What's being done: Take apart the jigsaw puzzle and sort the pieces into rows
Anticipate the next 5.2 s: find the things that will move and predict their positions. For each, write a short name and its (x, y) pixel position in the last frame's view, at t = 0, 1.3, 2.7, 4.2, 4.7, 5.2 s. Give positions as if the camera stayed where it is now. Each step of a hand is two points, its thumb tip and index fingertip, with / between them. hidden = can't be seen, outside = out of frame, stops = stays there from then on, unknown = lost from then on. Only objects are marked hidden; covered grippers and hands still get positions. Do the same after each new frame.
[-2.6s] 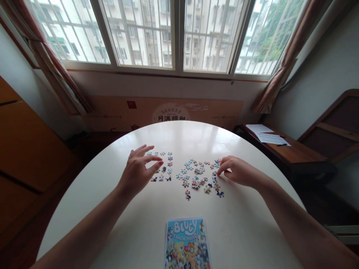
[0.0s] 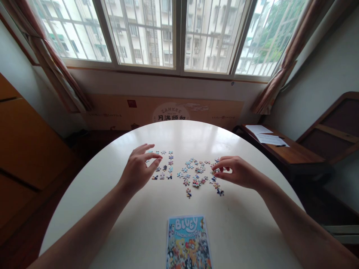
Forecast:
blue patterned jigsaw piece: (213, 178) (208, 175) (164, 160) (152, 161) stops
left hand: (159, 158)/(160, 159) (159, 158)/(160, 159) (166, 164)/(171, 160) (147, 159)/(154, 161) (146, 158)/(155, 158) (187, 170)/(189, 166)
right hand: (215, 177)/(212, 175) (210, 175)/(207, 175) (202, 178)/(198, 156) (203, 177)/(196, 179) (203, 177)/(201, 179) (198, 175)/(199, 177)

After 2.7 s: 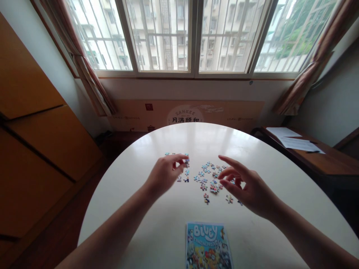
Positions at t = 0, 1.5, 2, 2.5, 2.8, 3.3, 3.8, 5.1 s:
blue patterned jigsaw piece: (185, 162) (171, 162) stops
pastel jigsaw piece: hidden (217, 179) (220, 183) (214, 176) (214, 180) (177, 160) (177, 162) (176, 164)
dark blue patterned jigsaw piece: hidden hidden hidden hidden hidden hidden (223, 186) (216, 179)
left hand: (184, 165)/(189, 162) (165, 159)/(171, 162) (164, 158)/(172, 159) (207, 173)/(209, 170) (211, 178)/(213, 174) (177, 160)/(178, 160) (180, 161)/(179, 161) (217, 184)/(218, 179)
right hand: (223, 183)/(218, 159) (221, 181)/(215, 183) (221, 181)/(219, 183) (219, 179)/(220, 182) (216, 180)/(214, 184) (226, 175)/(220, 176) (226, 186)/(219, 184) (222, 188)/(220, 184)

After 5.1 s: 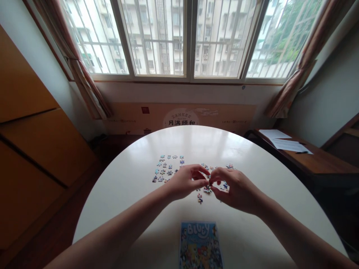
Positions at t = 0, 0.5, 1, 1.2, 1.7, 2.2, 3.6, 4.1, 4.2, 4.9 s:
dark blue patterned jigsaw piece: (209, 179) (179, 157) (175, 162) (176, 163) (177, 166) stops
red and blue jigsaw piece: (207, 190) (207, 190) (207, 190) (207, 190) (208, 190) (213, 196) (166, 159) (165, 166) stops
left hand: (209, 184)/(211, 180) (179, 160)/(181, 158) (175, 163)/(178, 162) (175, 164)/(177, 163) (177, 159)/(178, 155) (213, 196)/(210, 195) (166, 160)/(167, 159) (166, 159)/(168, 159) (165, 159)/(167, 159) (165, 155)/(164, 157)
right hand: (214, 188)/(212, 184) (220, 179)/(215, 171) (223, 175)/(217, 174) (217, 182)/(212, 182) (213, 191)/(210, 191) (221, 179)/(219, 182) (221, 184)/(215, 186) (222, 183)/(216, 185) (222, 182)/(216, 185) (232, 167)/(228, 167)

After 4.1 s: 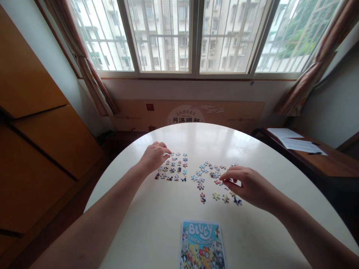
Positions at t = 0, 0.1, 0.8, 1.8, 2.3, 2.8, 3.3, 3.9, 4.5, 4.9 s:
dark multicolored jigsaw piece: (214, 174) (214, 174) (214, 174) (213, 173) (239, 154) (231, 160) (219, 167) (175, 154) (167, 157) (168, 157)
left hand: (169, 156)/(171, 155) (168, 156)/(170, 156) (168, 152)/(167, 154) (170, 151)/(171, 152) (158, 150)/(159, 151) (155, 151)/(158, 151) (155, 154)/(163, 156) (150, 157)/(160, 157) stops
right hand: (226, 183)/(219, 185) (226, 182)/(220, 184) (238, 166)/(233, 166) (217, 175)/(214, 174) (241, 155)/(241, 154) (232, 162)/(231, 159) (221, 169)/(223, 169) (176, 154)/(175, 153) (169, 157)/(168, 156) (169, 158)/(169, 157)

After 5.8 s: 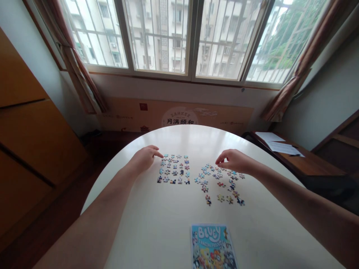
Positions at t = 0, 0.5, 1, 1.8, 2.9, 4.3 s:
brownish jigsaw piece: (219, 176) (219, 176) (221, 173) (209, 159) (187, 162) (181, 162)
left hand: (153, 155)/(162, 158) (150, 152)/(158, 155) (150, 151)/(158, 155) (158, 154)/(166, 157) (165, 166)/(181, 167) (161, 158)/(175, 158)
right hand: (220, 165)/(217, 166) (227, 178)/(223, 179) (228, 178)/(221, 176) (211, 161)/(212, 159) (188, 163)/(190, 161) (185, 153)/(185, 153)

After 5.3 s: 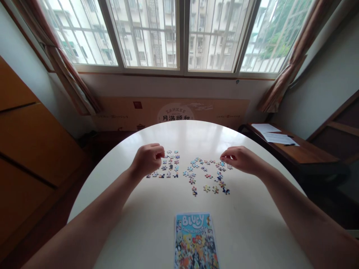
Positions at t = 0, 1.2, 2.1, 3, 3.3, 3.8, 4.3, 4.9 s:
left hand: (155, 157)/(162, 160) (156, 155)/(161, 161) (180, 171)/(189, 170) (172, 162)/(186, 164) (172, 161)/(183, 167) (172, 161)/(181, 167) (170, 160)/(181, 165) (138, 142)/(148, 141)
right hand: (223, 160)/(221, 162) (223, 158)/(222, 160) (203, 172)/(197, 169) (213, 155)/(205, 152) (218, 151)/(211, 157) (219, 148)/(210, 156) (220, 149)/(214, 155) (215, 161)/(214, 160)

